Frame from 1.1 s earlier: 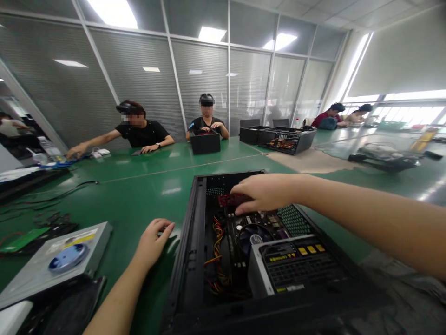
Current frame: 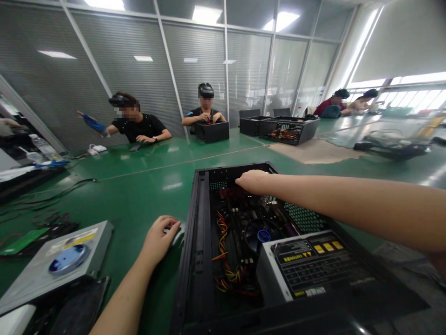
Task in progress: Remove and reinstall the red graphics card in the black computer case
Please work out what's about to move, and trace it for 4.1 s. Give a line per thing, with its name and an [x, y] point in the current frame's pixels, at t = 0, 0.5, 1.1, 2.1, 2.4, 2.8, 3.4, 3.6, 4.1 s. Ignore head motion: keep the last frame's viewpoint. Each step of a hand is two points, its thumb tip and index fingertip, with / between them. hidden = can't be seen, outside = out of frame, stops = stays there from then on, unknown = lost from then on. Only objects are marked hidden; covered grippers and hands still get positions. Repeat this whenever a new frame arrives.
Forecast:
black open computer case: [273, 253] [273, 253] [273, 253] [221, 211] [210, 133] stops
black open computer case: [213, 131] [213, 131] [213, 131] [213, 131] [213, 131] [213, 131] [269, 159] [268, 170] [252, 254]
red graphics card: [236, 194] [238, 193] [240, 193] [213, 179] [213, 179] hidden hidden hidden hidden
left hand: [180, 224]/[179, 228] [179, 224]/[178, 228] [179, 224]/[178, 228] [94, 226]/[88, 221] [150, 227]/[147, 218] [174, 228]/[175, 218] [184, 226]/[187, 218] [182, 225]/[184, 218] [162, 222]/[159, 216]

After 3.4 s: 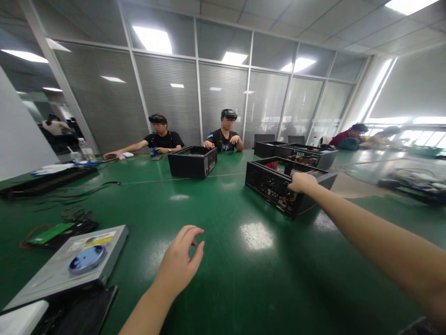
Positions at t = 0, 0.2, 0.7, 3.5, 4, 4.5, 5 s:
black open computer case: [288, 185] [286, 196] [268, 263] [208, 216] [181, 167] stops
left hand: [202, 243]/[205, 235] [200, 242]/[202, 234] [181, 235]/[179, 228] [246, 227]/[249, 206] [222, 229]/[218, 206] [213, 249]/[208, 235] [197, 242]/[196, 230]
right hand: [287, 187]/[294, 184] [279, 200]/[287, 197] outside/[257, 334] unknown

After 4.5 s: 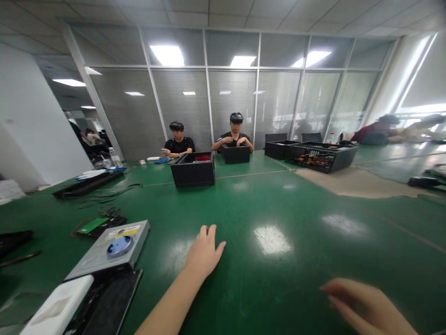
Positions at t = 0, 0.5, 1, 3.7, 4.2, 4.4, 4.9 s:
black open computer case: [236, 154] [236, 154] [266, 177] [286, 273] [267, 251] [228, 192] [204, 164]
left hand: [221, 242]/[217, 230] [208, 235]/[207, 225] [215, 235]/[215, 228] unknown

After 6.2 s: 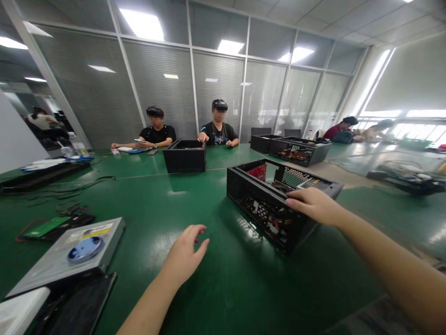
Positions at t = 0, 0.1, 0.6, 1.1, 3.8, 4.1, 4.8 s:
black open computer case: [185, 155] [185, 155] [185, 155] [185, 155] [185, 155] [185, 155] [303, 215]
black open computer case: [279, 199] [284, 209] [227, 146] stops
red graphics card: [257, 172] [257, 172] [250, 202] [245, 202] [195, 147] stops
left hand: [208, 237]/[208, 230] [207, 237]/[207, 230] [198, 235]/[196, 231] [204, 237]/[203, 235] [199, 226]/[194, 214] [201, 242]/[196, 226] [202, 235]/[197, 223]
right hand: [283, 201]/[288, 206] [272, 221]/[284, 220] [250, 202]/[249, 196] [249, 194]/[246, 192] [337, 271]/[335, 261] [329, 229]/[324, 211] [301, 214]/[306, 213]

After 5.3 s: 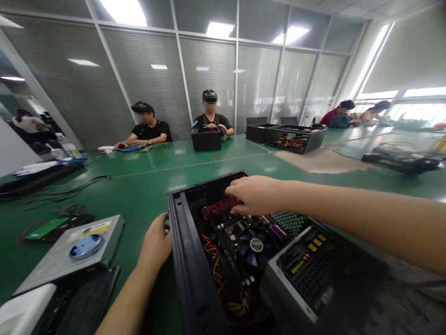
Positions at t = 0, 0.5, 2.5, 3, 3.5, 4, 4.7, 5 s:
black open computer case: [261, 261] [254, 254] [217, 138] stops
black open computer case: [207, 140] [207, 140] [207, 140] [207, 140] [207, 140] [271, 181] [269, 246] [269, 246]
red graphics card: [220, 207] [208, 198] [193, 150] hidden hidden hidden hidden hidden
red graphics card: [185, 140] [185, 140] [185, 140] [185, 140] [185, 140] [185, 140] [185, 140] [239, 192]
right hand: [233, 215]/[233, 203] [222, 191]/[220, 192] [322, 238]/[321, 238] [315, 244]/[314, 239] [300, 246]/[293, 230] [266, 188]/[270, 176] [291, 242]/[258, 210] [243, 192]/[240, 182]

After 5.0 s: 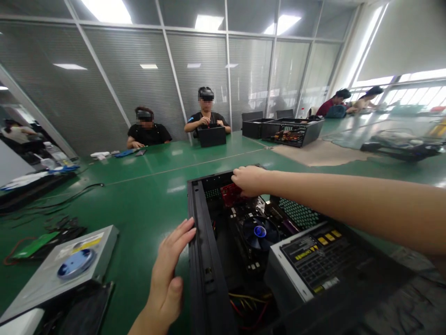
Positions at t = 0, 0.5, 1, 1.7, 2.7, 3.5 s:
black open computer case: [212, 136] [212, 136] [212, 136] [212, 136] [212, 136] [284, 161]
black open computer case: [272, 256] [272, 256] [272, 256] [274, 258] [165, 153] [165, 153]
left hand: [178, 281]/[195, 233] [184, 272]/[196, 232] [183, 273]/[196, 232] outside [194, 211]/[183, 204] [193, 225]/[185, 218]
right hand: [242, 193]/[238, 183] [242, 178]/[240, 177] [241, 184]/[238, 182] [300, 177]/[298, 173] [305, 221]/[304, 214] [274, 165]/[283, 161]

